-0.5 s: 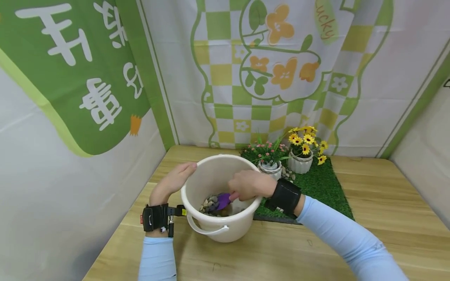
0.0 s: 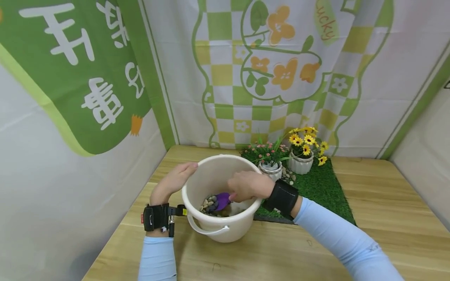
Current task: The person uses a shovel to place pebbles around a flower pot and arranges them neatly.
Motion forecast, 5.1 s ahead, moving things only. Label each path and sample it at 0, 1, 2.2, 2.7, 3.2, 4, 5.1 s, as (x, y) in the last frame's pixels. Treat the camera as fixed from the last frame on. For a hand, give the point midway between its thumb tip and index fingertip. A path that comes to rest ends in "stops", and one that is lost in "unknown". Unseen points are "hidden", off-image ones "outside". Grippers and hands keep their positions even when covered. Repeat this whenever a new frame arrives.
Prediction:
purple shovel with pink handle: (228, 200) (223, 197) (227, 184) (230, 179) (234, 175) (254, 165) (289, 164)
scoopful of pebbles: (212, 205) (205, 206) (202, 186) (205, 178) (209, 174) (230, 162) (266, 158)
right hand: (228, 195) (220, 195) (228, 185) (232, 181) (237, 176) (259, 167) (292, 167)

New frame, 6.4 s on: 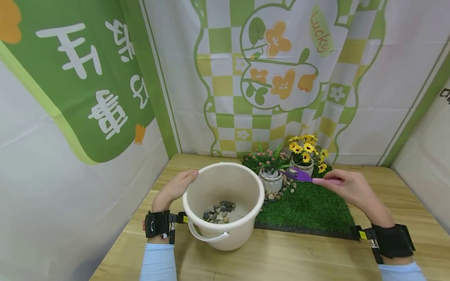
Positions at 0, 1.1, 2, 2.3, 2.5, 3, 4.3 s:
purple shovel with pink handle: (311, 180) (318, 184) (322, 184) (329, 180) (334, 182) (336, 177) (264, 174)
scoopful of pebbles: (292, 173) (300, 178) (304, 182) stops
right hand: (313, 181) (315, 185) (322, 182) (329, 178) (332, 180) (340, 180) (273, 178)

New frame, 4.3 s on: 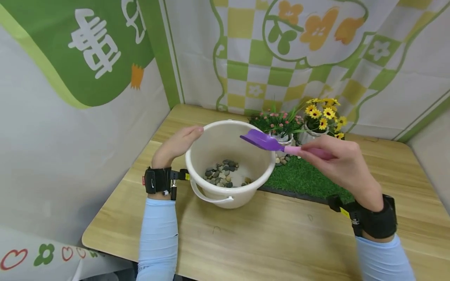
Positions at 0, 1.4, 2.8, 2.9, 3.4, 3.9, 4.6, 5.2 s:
purple shovel with pink handle: hidden (342, 167) (396, 182) (398, 183) (391, 184) (389, 187) (411, 196) (411, 196)
right hand: (293, 155) (345, 173) (373, 178) (373, 177) (369, 180) (366, 186) (338, 167) (285, 153)

